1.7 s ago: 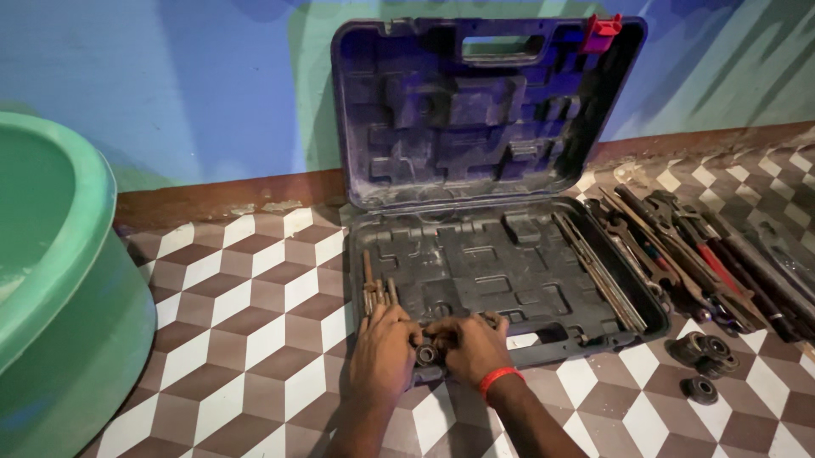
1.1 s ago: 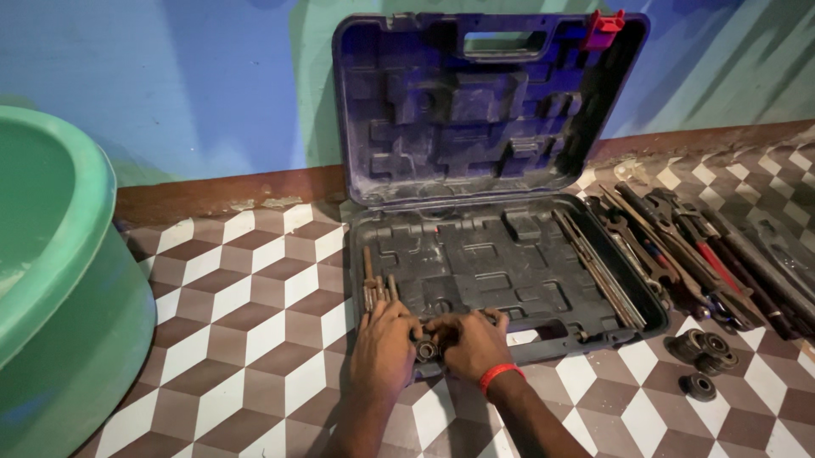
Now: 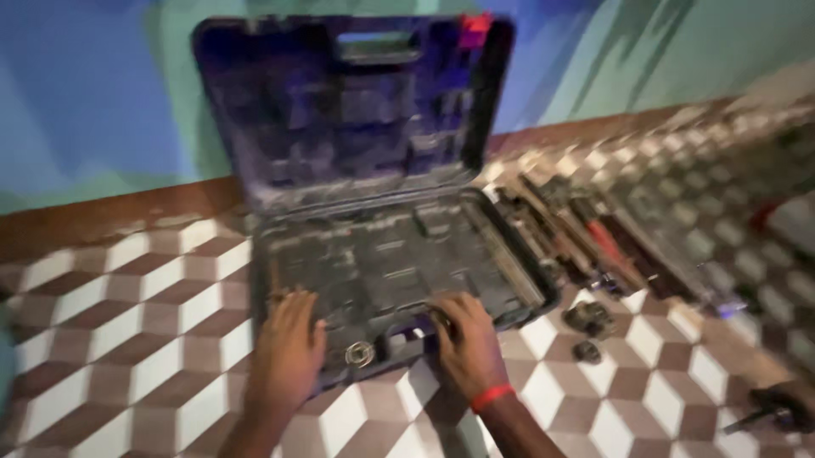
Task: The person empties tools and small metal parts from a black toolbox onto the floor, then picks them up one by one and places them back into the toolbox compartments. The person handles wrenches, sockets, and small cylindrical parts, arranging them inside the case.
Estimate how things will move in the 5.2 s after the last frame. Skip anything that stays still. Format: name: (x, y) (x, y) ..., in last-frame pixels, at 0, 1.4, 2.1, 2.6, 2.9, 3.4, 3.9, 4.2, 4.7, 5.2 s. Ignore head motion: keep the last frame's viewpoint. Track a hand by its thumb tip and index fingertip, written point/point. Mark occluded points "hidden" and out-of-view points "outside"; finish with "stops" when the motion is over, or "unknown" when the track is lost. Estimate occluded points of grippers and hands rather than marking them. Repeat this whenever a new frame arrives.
small dark ball bearing: (587, 350) (589, 341) (588, 343) (519, 311) (407, 285) (377, 327) (363, 335) (363, 325) (359, 315) (354, 314)
left hand: (321, 321)/(309, 293) (319, 322)/(307, 296) (315, 318)/(304, 294) (314, 317)/(308, 295) (310, 330)/(303, 299) (307, 333)/(308, 305) (310, 343)/(309, 303) (305, 338)/(307, 304) (305, 335)/(308, 301) (301, 342)/(296, 291)
right hand: (441, 322)/(436, 308) (572, 347)/(581, 331) (578, 342)/(585, 330) (501, 315)/(517, 295) (383, 285)/(394, 262) (366, 347)/(362, 324) (370, 348)/(353, 325) (361, 335)/(353, 306) (360, 331)/(357, 305) (344, 332)/(356, 304)

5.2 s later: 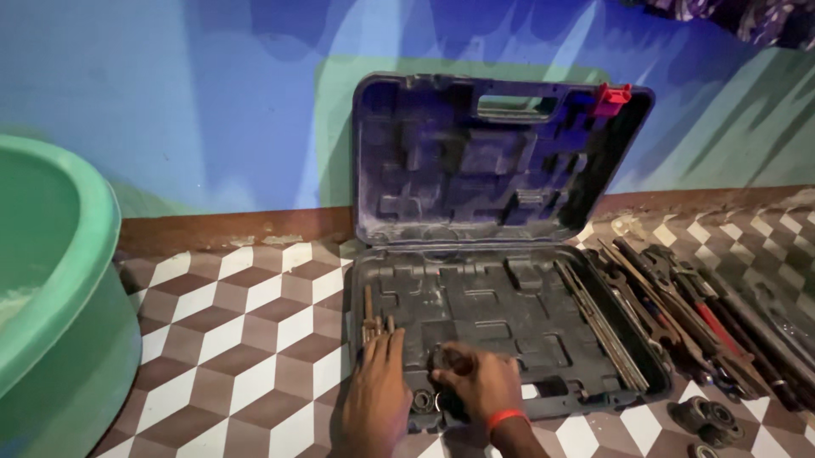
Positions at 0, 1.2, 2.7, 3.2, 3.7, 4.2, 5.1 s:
small dark ball bearing: (444, 360) (418, 374) stops
shiny silver ball bearing: (703, 453) (703, 453) (703, 453) (703, 453) (703, 453) outside outside
left hand: (396, 381)/(396, 328) (401, 376)/(404, 358) (403, 382)/(410, 356) (410, 361)/(405, 332) (523, 388)/(529, 366) outside/(715, 434) outside
right hand: (433, 377)/(446, 350) (428, 376)/(424, 355) (445, 387)/(431, 365) (519, 410)/(512, 389) outside/(761, 454) outside outside

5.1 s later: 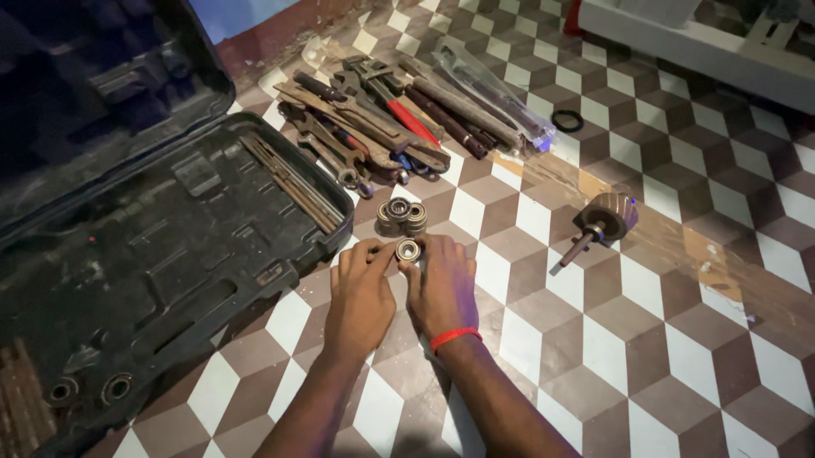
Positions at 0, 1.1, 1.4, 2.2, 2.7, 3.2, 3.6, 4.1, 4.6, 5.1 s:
small dark ball bearing: (61, 391) (61, 391) (61, 391) (61, 391) (61, 391) (61, 391) (61, 391) (44, 383) (36, 385) (45, 379)
shiny silver ball bearing: (409, 251) outside outside outside outside outside outside outside outside outside
left hand: (381, 281)/(395, 247) outside/(15, 330) outside outside outside outside outside outside outside outside
right hand: (404, 266)/(417, 242) (42, 362)/(13, 303) outside (17, 360)/(22, 321) (2, 389)/(16, 345) outside/(3, 363) (12, 397)/(1, 372) (7, 400)/outside (30, 405)/(21, 372) (36, 370)/(32, 344)

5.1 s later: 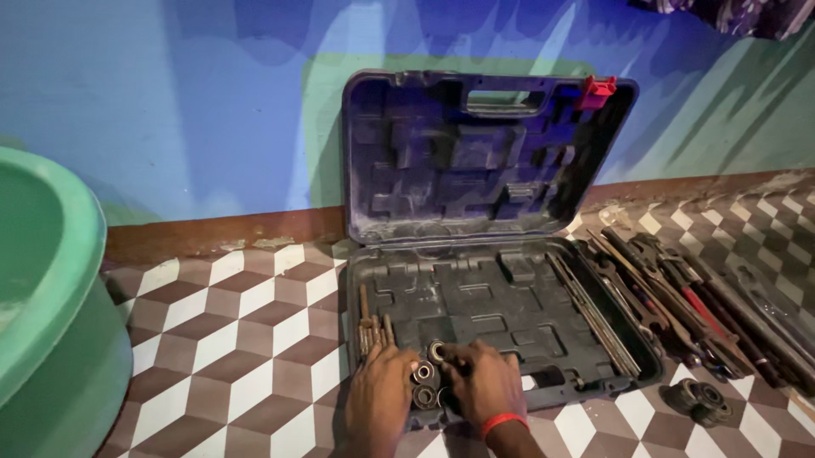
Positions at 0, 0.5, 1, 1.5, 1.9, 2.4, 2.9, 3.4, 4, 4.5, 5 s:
small dark ball bearing: (423, 371) (428, 372) (435, 373) (434, 375) (434, 375) (436, 367) (438, 359) (439, 356) (451, 365) (454, 370) (457, 375)
shiny silver ball bearing: (438, 351) (439, 353) (448, 344) (446, 353) (434, 359) (430, 361) (414, 371) (419, 370) (427, 369) stops
left hand: (406, 370)/(413, 364) (413, 365)/(415, 363) (403, 383)/(424, 367) (406, 387)/(426, 357) (411, 365)/(418, 336) (404, 387)/(422, 354) (405, 373)/(421, 353) (413, 373)/(416, 346) (412, 373)/(419, 352) (417, 370)/(424, 355) (421, 376)/(424, 348)
right hand: (448, 367)/(444, 347) (451, 374)/(441, 356) (453, 361)/(454, 348) (449, 368)/(449, 356) (445, 363)/(443, 350) (444, 374)/(443, 368) (444, 371)/(446, 364) (449, 370)/(442, 351) (453, 376)/(447, 357) (461, 375)/(457, 357) (460, 376)/(455, 350)

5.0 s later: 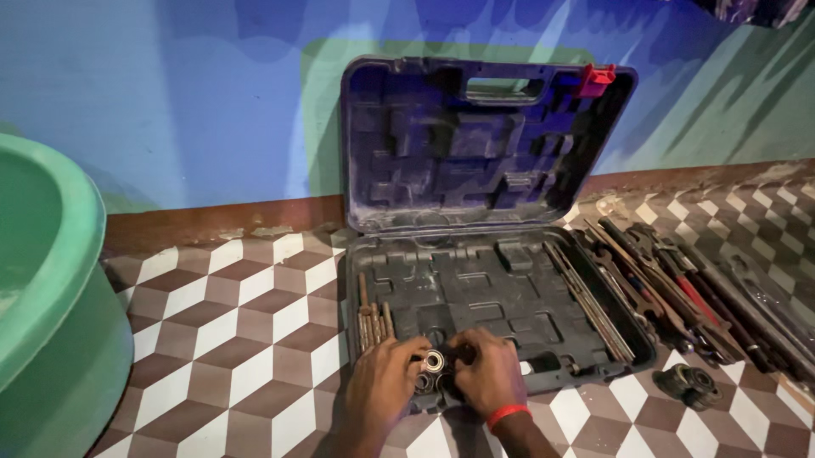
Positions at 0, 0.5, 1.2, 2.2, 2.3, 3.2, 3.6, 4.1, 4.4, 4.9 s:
dark steel ball bearing: hidden hidden hidden hidden hidden (573, 312) (438, 307) (416, 319) (435, 326) (467, 336)
brass-toned ball bearing: hidden hidden hidden (731, 404) (735, 405) (749, 408) (601, 341) (487, 316) (501, 322) (490, 336)
left hand: (422, 366)/(425, 338) (414, 341)/(423, 322) (561, 364)/(568, 348) (711, 417)/(741, 391) (712, 410)/(747, 394) (551, 320)/(592, 292) (431, 324)/(444, 284) (413, 335)/(419, 297) (424, 346)/(443, 305) (459, 351)/(470, 307)
right hand: (460, 366)/(456, 341) (512, 350)/(504, 336) (718, 400)/(705, 384) (732, 418)/(739, 396) (728, 417)/(741, 395) (733, 416)/(758, 406) (596, 355)/(615, 339) (481, 325)/(494, 314) (500, 331)/(510, 314) (492, 352)/(484, 339)

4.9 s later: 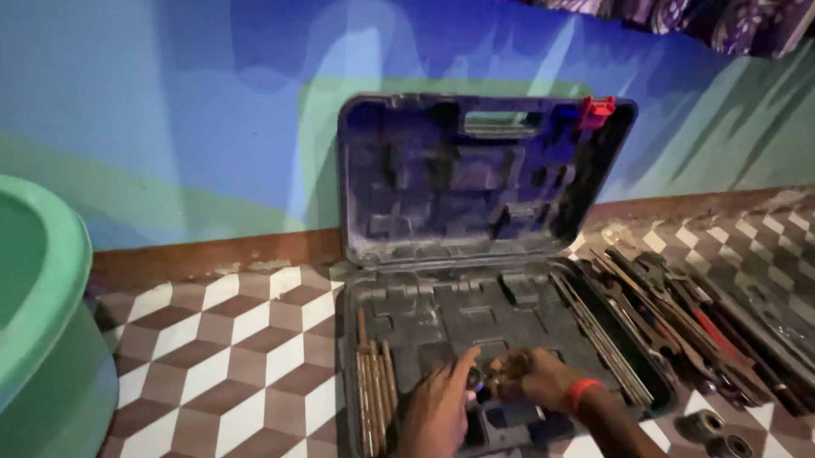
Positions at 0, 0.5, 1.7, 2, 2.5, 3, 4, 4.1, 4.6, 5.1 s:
dark steel ball bearing: (472, 378) (469, 379) (478, 393) (478, 392) (480, 391) (490, 387) (496, 389) (495, 387) stops
left hand: (464, 395)/(475, 346) (455, 402)/(472, 352) (459, 402)/(482, 366) (454, 405)/(473, 363) (458, 395)/(472, 357) (460, 405)/(482, 359) (460, 418)/(488, 367) (459, 419)/(484, 371) (453, 406)/(474, 349) (452, 389)/(472, 371)
right hand: (499, 393)/(490, 377) (498, 382)/(494, 382) (484, 387)/(488, 384) (487, 387)/(490, 377) (494, 384)/(488, 371) (504, 384)/(504, 379) (509, 373)/(504, 364) (510, 374)/(508, 363) (507, 371)/(506, 363) (490, 375)/(490, 372)

